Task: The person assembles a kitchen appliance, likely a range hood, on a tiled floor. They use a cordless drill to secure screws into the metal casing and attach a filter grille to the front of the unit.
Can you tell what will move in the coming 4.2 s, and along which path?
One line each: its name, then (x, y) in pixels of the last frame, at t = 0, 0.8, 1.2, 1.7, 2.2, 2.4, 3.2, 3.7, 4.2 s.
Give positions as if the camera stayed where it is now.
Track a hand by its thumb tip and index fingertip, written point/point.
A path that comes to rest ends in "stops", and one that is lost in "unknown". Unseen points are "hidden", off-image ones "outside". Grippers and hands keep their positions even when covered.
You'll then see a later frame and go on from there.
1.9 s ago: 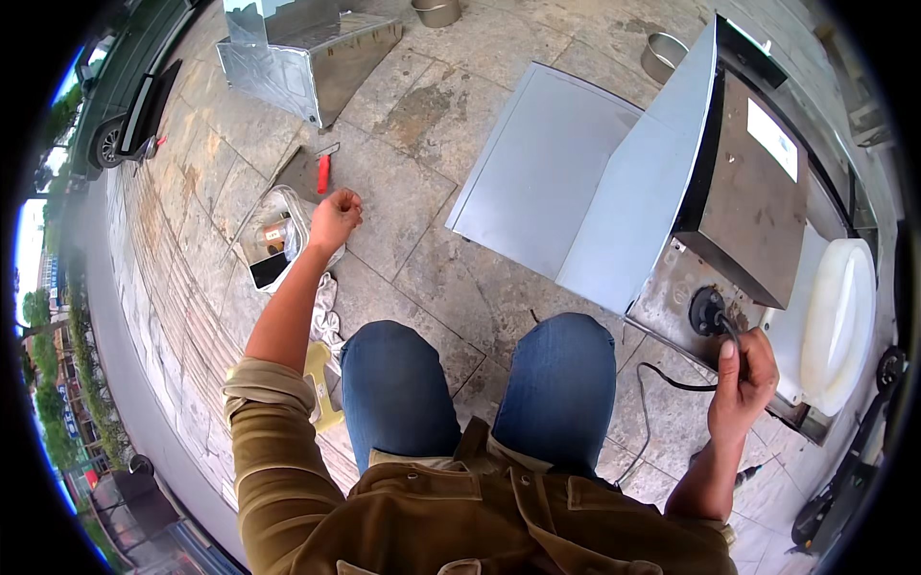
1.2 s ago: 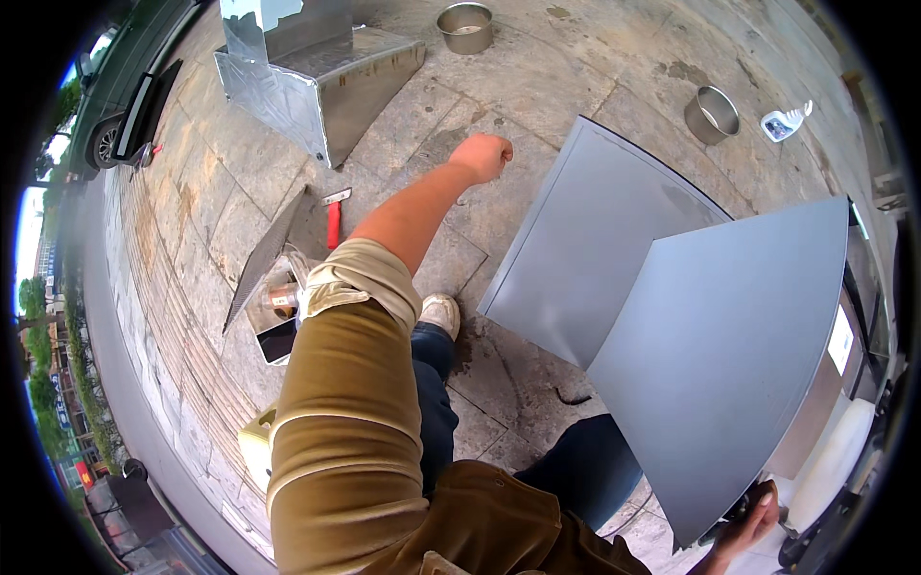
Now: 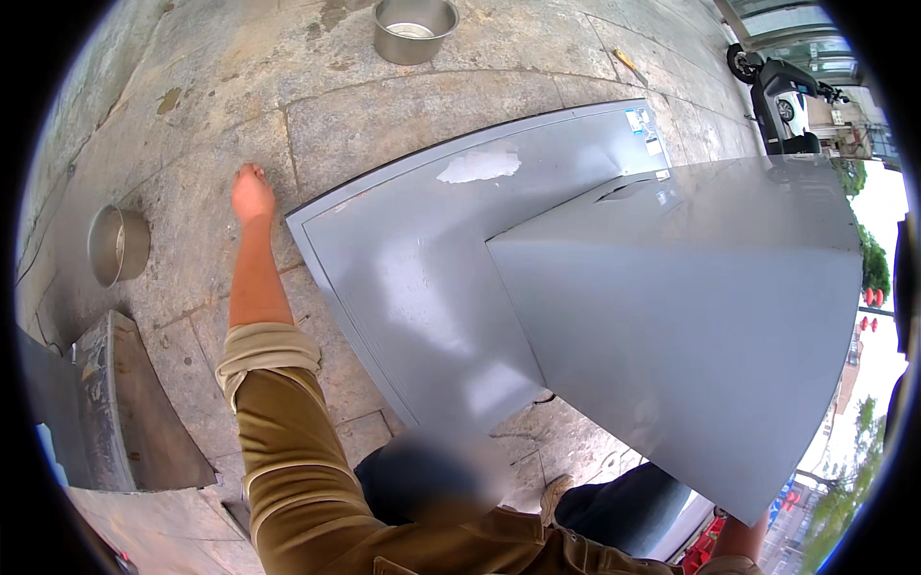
white tape roll: hidden hidden (631, 467) (631, 467) (649, 445) (721, 446) outside hidden hidden
left hand: (256, 173)/(257, 170) (569, 474)/(567, 475) (676, 445)/(670, 439) (637, 449)/(634, 453) (656, 465)/(651, 465) (666, 495)/(655, 491) outside (642, 523)/(636, 524) (647, 430)/(645, 430)
right hand: (794, 397)/(786, 387) (766, 462)/(763, 454) (681, 489)/(691, 479) (636, 446)/(640, 439) (638, 442)/(642, 440) (700, 425)/(707, 422) (657, 449)/(658, 435) (744, 424)/(747, 418) (703, 348)/(708, 343)

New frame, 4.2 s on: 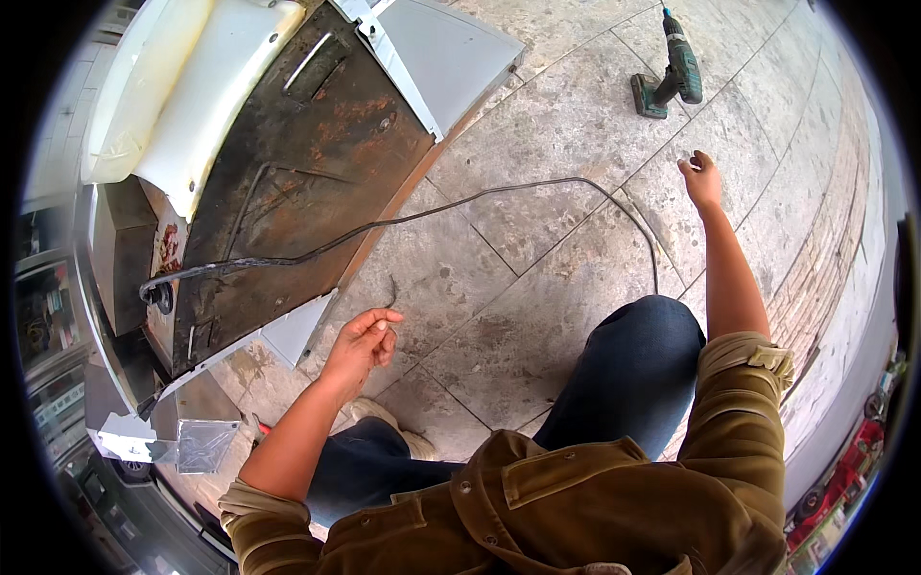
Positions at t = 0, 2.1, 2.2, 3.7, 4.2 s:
green and black cordless drill: (675, 75) (668, 226) (666, 228) (642, 194) (649, 185)
left hand: (387, 323)/(399, 325) (393, 124)/(414, 136) (393, 125)/(413, 137) outside/(281, 28) outside/(292, 4)
right hand: (681, 162)/(696, 153) (661, 271)/(651, 252) (657, 273)/(648, 252) (645, 239)/(632, 229) (649, 228)/(633, 212)

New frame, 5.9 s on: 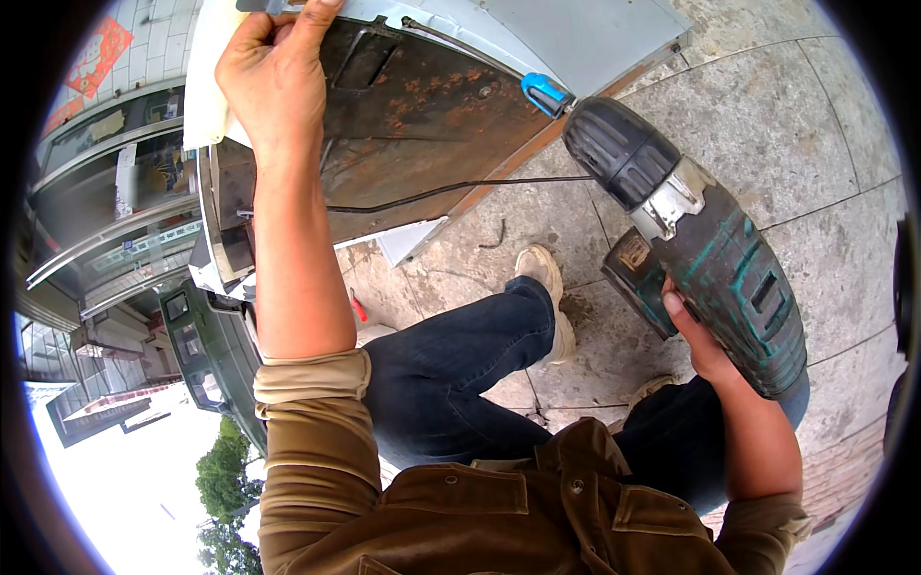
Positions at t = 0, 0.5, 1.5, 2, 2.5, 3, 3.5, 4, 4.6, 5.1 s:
green and black cordless drill: (702, 252) (698, 257) (703, 261) (714, 252) (712, 251) (732, 276) (718, 292) (739, 280) (718, 254) (701, 252)
left hand: outside/(314, 26) outside/(319, 19) outside/(319, 20) outside outside (288, 21)/(282, 43) (373, 64)/(411, 81) (309, 42)/(354, 54) outside/(322, 24) outside/(307, 23)
right hand: (668, 299)/(671, 276) (674, 301)/(674, 279) (672, 299)/(673, 276) (666, 302)/(672, 277) (667, 299)/(672, 273) (681, 319)/(685, 297) (686, 332)/(689, 310) (682, 333)/(690, 293) (682, 300)/(688, 279) (669, 302)/(675, 274)

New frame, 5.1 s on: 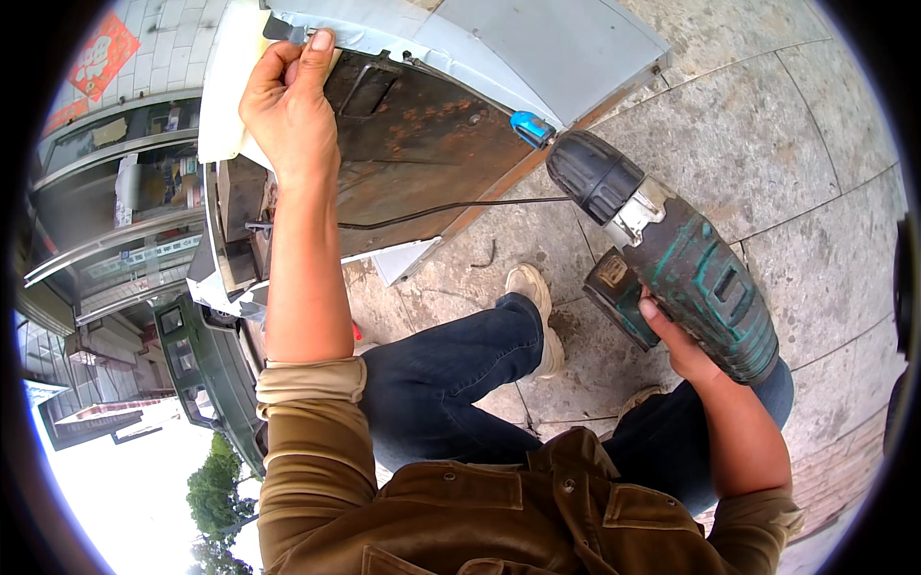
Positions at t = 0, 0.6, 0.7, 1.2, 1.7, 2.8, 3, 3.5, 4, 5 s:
green and black cordless drill: (672, 259) (665, 258) (663, 258) (648, 269) (624, 292) (770, 273) (756, 299) (710, 319) (684, 308) (648, 271)
left hand: (327, 33)/(319, 57) (322, 38)/(313, 65) (321, 40)/(310, 63) (323, 43)/(310, 61) (322, 42)/(309, 61) (500, 181)/(514, 178) (512, 199)/(529, 196) (536, 169)/(548, 168) (554, 153)/(565, 158) (546, 132)/(560, 132)
right hand: (644, 307)/(648, 281) (639, 301)/(644, 270) (638, 300)/(644, 268) (631, 302)/(634, 266) (623, 315)/(636, 270) (724, 319)/(734, 281) (716, 348)/(726, 308) (685, 363)/(688, 345) (660, 341)/(660, 329) (626, 294)/(621, 275)

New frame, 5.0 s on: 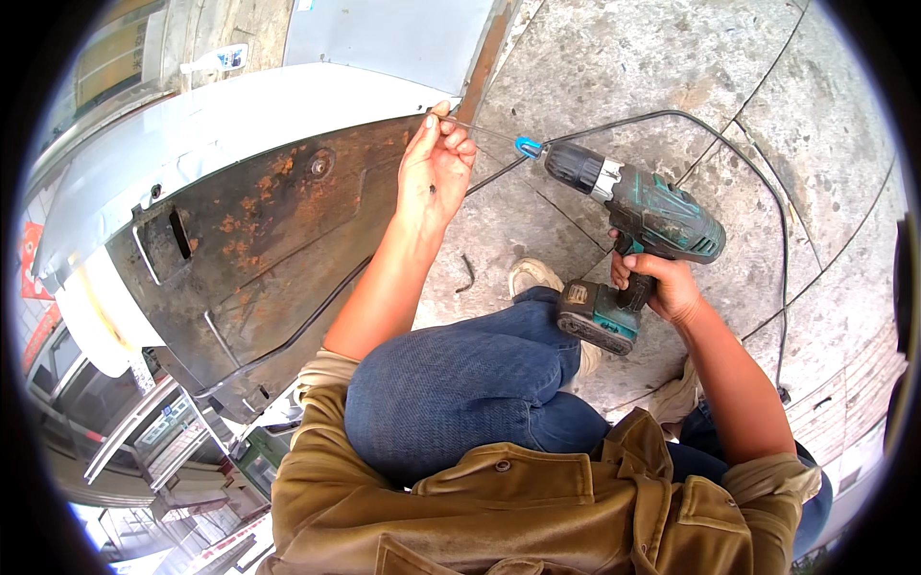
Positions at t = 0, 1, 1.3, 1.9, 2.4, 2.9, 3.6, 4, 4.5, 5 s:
green and black cordless drill: (643, 216) (629, 208) (630, 210) (617, 206) (615, 202) (679, 157) (511, 365) (539, 375) (550, 418) (537, 418)
left hand: (430, 117)/(447, 107) (476, 149)/(489, 147) (500, 167)/(509, 165) (498, 179)/(508, 175) (497, 182)/(507, 179) (497, 229)/(509, 209) (341, 444)/(341, 430) (317, 390)/(319, 374) (307, 381)/(306, 369) (312, 396)/(312, 384)
right hand: (629, 261)/(614, 236) (610, 249)/(605, 235) (607, 250)/(603, 234) (594, 248)/(592, 228) (593, 245)/(589, 226) (672, 213)/(669, 207) (539, 399)/(527, 385) (543, 414)/(544, 386) (548, 439)/(541, 404) (537, 440)/(531, 418)

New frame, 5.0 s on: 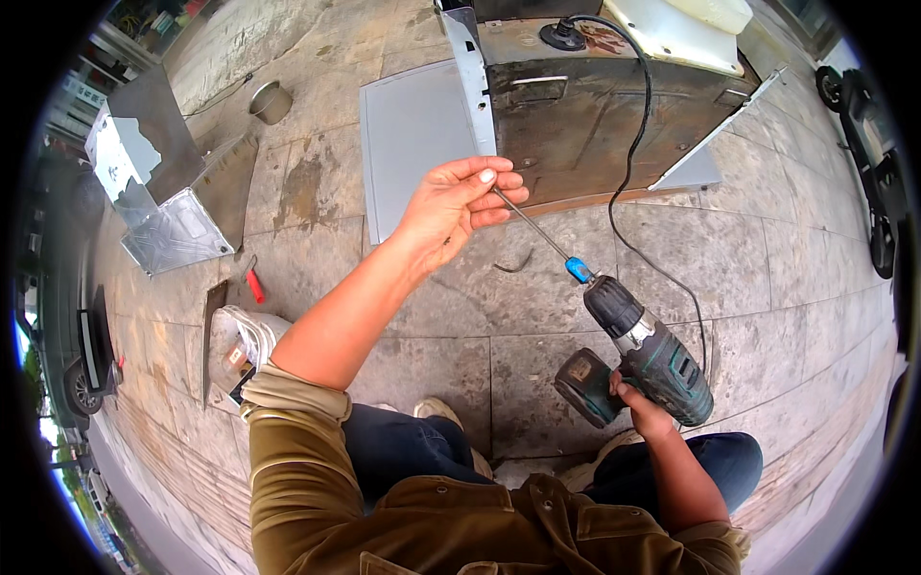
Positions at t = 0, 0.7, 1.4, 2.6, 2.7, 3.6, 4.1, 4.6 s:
green and black cordless drill: (651, 359) (655, 375) (646, 367) (620, 335) stops
left hand: (492, 171)/(509, 168) (513, 159)/(528, 149) unknown
right hand: (616, 391)/(616, 371) (621, 400)/(625, 378) (608, 387)/(616, 366) (592, 359)/(602, 336) stops

